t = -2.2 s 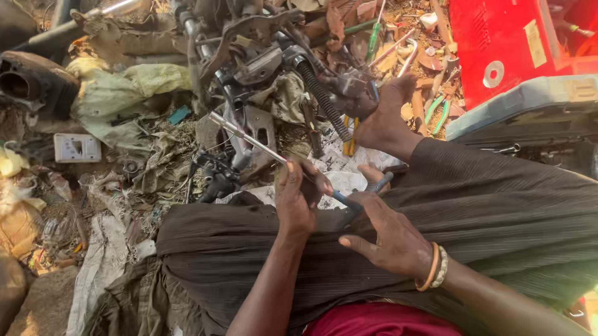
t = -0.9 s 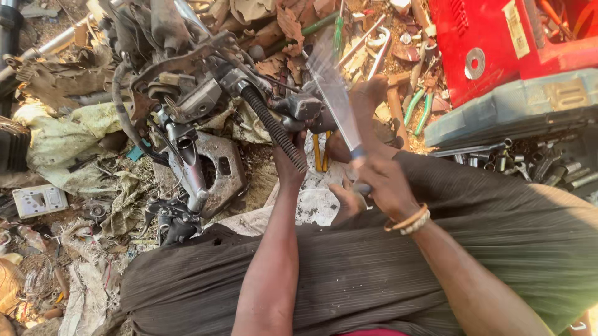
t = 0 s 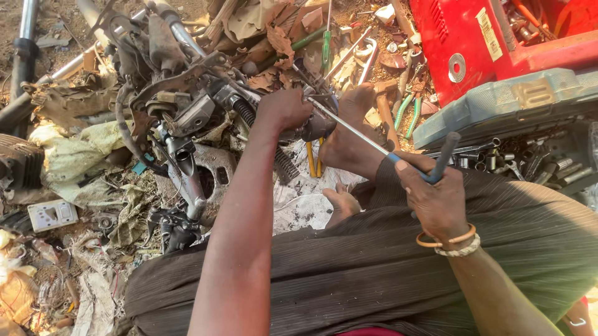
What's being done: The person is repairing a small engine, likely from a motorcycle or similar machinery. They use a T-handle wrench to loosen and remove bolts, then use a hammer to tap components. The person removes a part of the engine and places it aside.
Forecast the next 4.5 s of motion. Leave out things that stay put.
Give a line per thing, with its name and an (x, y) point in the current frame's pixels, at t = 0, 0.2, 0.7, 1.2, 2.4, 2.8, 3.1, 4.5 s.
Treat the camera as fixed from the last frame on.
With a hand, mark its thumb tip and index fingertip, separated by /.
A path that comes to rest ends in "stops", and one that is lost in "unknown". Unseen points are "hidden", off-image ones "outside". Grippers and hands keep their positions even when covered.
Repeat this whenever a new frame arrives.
blue T-handle wrench: (376, 146) (375, 143) (385, 113) (374, 216) (338, 235) stops
black T-handle wrench: (348, 54) (348, 54) (348, 54) (348, 54) (373, 20) (378, 89) (372, 105) (376, 92)
left hand: (308, 104)/(298, 101) (314, 123)/(299, 106) (312, 123)/(299, 106) (307, 127)/(297, 103) (309, 119)/(294, 96) (314, 128)/(299, 84) (311, 127)/(309, 96) (304, 119)/(297, 109)
right hand: (400, 165)/(395, 153) (403, 159)/(398, 152) (412, 113)/(413, 118) (393, 238)/(391, 215) (381, 25)/(387, 11) (411, 77)/(426, 61) (398, 99)/(416, 90) (400, 77)/(420, 83)

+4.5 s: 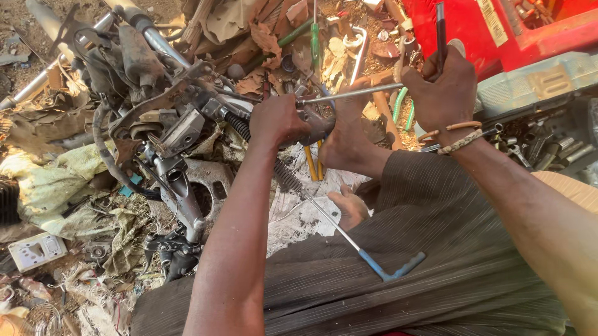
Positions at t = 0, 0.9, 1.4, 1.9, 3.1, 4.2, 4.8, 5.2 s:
black T-handle wrench: (378, 89) (378, 89) (374, 87) (369, 72) (391, 90) (374, 98) (390, 82) (382, 78)
left hand: (303, 124)/(293, 113) (302, 123)/(290, 109) (303, 125)/(292, 115) (304, 129)/(287, 114) (293, 95)/(288, 105) (299, 99)/(294, 109) stops
right hand: (405, 71)/(428, 76) (409, 75)/(414, 78) (408, 70)/(426, 77) (410, 47)/(412, 55) (435, 70)/(449, 53) (387, 90)/(389, 90) (447, 88)/(432, 62) (404, 67)/(436, 22)

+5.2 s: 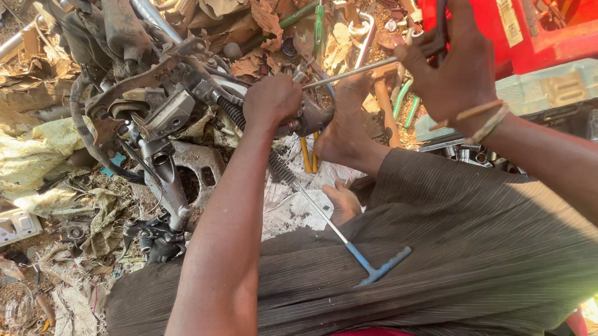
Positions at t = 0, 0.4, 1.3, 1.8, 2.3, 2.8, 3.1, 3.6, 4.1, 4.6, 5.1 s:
black T-handle wrench: (378, 64) (379, 65) (381, 70) (376, 67) (377, 73) (379, 69) (383, 61) (383, 78) (382, 42) (374, 57) (376, 58)
motorcycle fork and handlebar assembly: (175, 109) (173, 111) (176, 113) (177, 115) (180, 113) (185, 111) (188, 111) (187, 109) (187, 112) (181, 103) (188, 114)
left hand: (295, 84)/(290, 92) (294, 83)/(290, 92) (297, 85)/(292, 94) (299, 86)/(293, 97) (291, 70)/(291, 88) (298, 60)/(291, 73) (297, 59)/(292, 77) (297, 55)/(291, 72) (297, 57)/(293, 76) (297, 59)/(295, 72) (298, 70)/(300, 75)
right hand: (403, 55)/(441, 6) (427, 64)/(424, 63) (438, 81)/(438, 53) (437, 58)/(421, 40) (465, 41)/(453, 35) (439, 72)/(423, 46) (450, 46)/(459, 6) (422, 39)/(416, 39) (474, 9)/outside (409, 25)/outside (465, 22)/outside

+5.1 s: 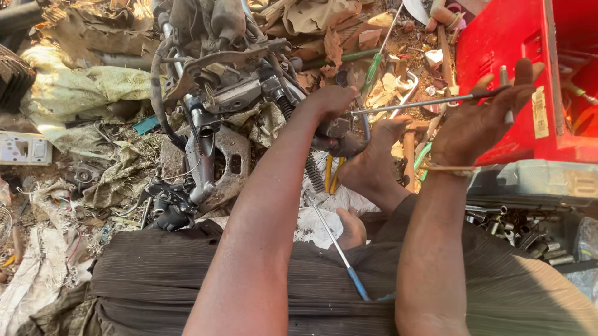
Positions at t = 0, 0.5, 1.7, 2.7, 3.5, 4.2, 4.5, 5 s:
black T-handle wrench: (435, 102) (440, 102) (433, 104) (435, 113) (430, 112) (428, 128) (433, 88) (435, 119)
left hand: (350, 92)/(346, 97) (349, 96)/(348, 100) (346, 98)/(345, 103) (343, 101)/(344, 102) stops
right hand: (522, 97)/(521, 69) (528, 107)/(523, 83) (516, 83)/(501, 77) (509, 90)/(509, 94) (539, 115)/(539, 90) (482, 79)/(468, 75) (488, 62)/(505, 41) (522, 132)/(514, 110)

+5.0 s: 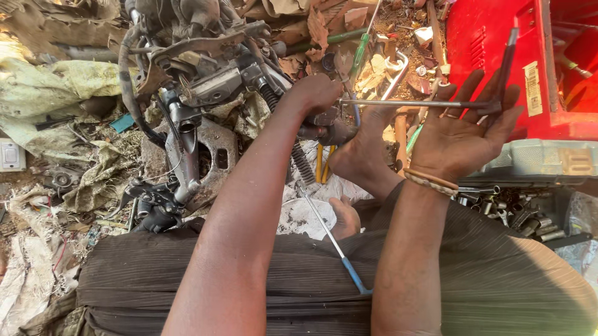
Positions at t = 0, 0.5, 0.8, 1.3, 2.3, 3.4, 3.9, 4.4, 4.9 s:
black T-handle wrench: (425, 104) (423, 105) (417, 90) (414, 105) (423, 90) (426, 84) (438, 105) (327, 220) (306, 178)
motorcycle fork and handlebar assembly: (218, 87) (213, 84) (209, 85) (212, 85) (211, 83) (213, 84) (212, 79) (214, 82) (208, 77)
left hand: (330, 91)/(329, 94) (328, 92)/(328, 95) (324, 91)/(325, 93) (327, 92)/(327, 94) (328, 91)/(330, 91) (324, 94)/(325, 96) (329, 100)/(340, 97) (334, 104)/(340, 100) (325, 89)/(328, 75)
right hand: (516, 114)/(508, 91) (483, 62)/(471, 60) (487, 47)/(496, 32) (522, 74)/(496, 60) (524, 41)/(497, 17) (467, 77)/(501, 39) (511, 113)/(485, 110) (344, 270)/(334, 254) (358, 122)/(356, 127)

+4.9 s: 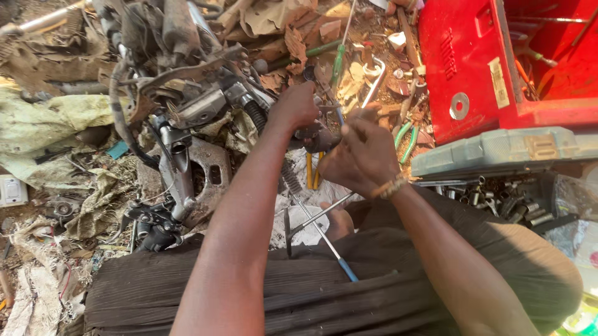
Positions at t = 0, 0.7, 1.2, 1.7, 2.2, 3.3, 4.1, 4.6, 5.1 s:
motorcycle fork and handlebar assembly: (204, 106) (207, 112) (206, 115) (202, 115) (201, 115) (204, 90) stops
long bolt: hidden hidden hidden (331, 115) (329, 94) hidden (244, 199) hidden hidden
left hand: (311, 108)/(313, 95) (312, 111)/(311, 108) (311, 107)/(308, 105) (313, 111)/(310, 110) (322, 94)/(314, 107) outside outside/(83, 321) outside (179, 246)/(158, 230)
right hand: (342, 135)/(342, 140) (321, 120)/(326, 122) (362, 124)/(354, 119) (350, 119)/(345, 128) (339, 84)/(336, 92) (329, 137)/(326, 141) (244, 210)/(244, 202) (322, 179)/(322, 168) (324, 131)/(325, 96)

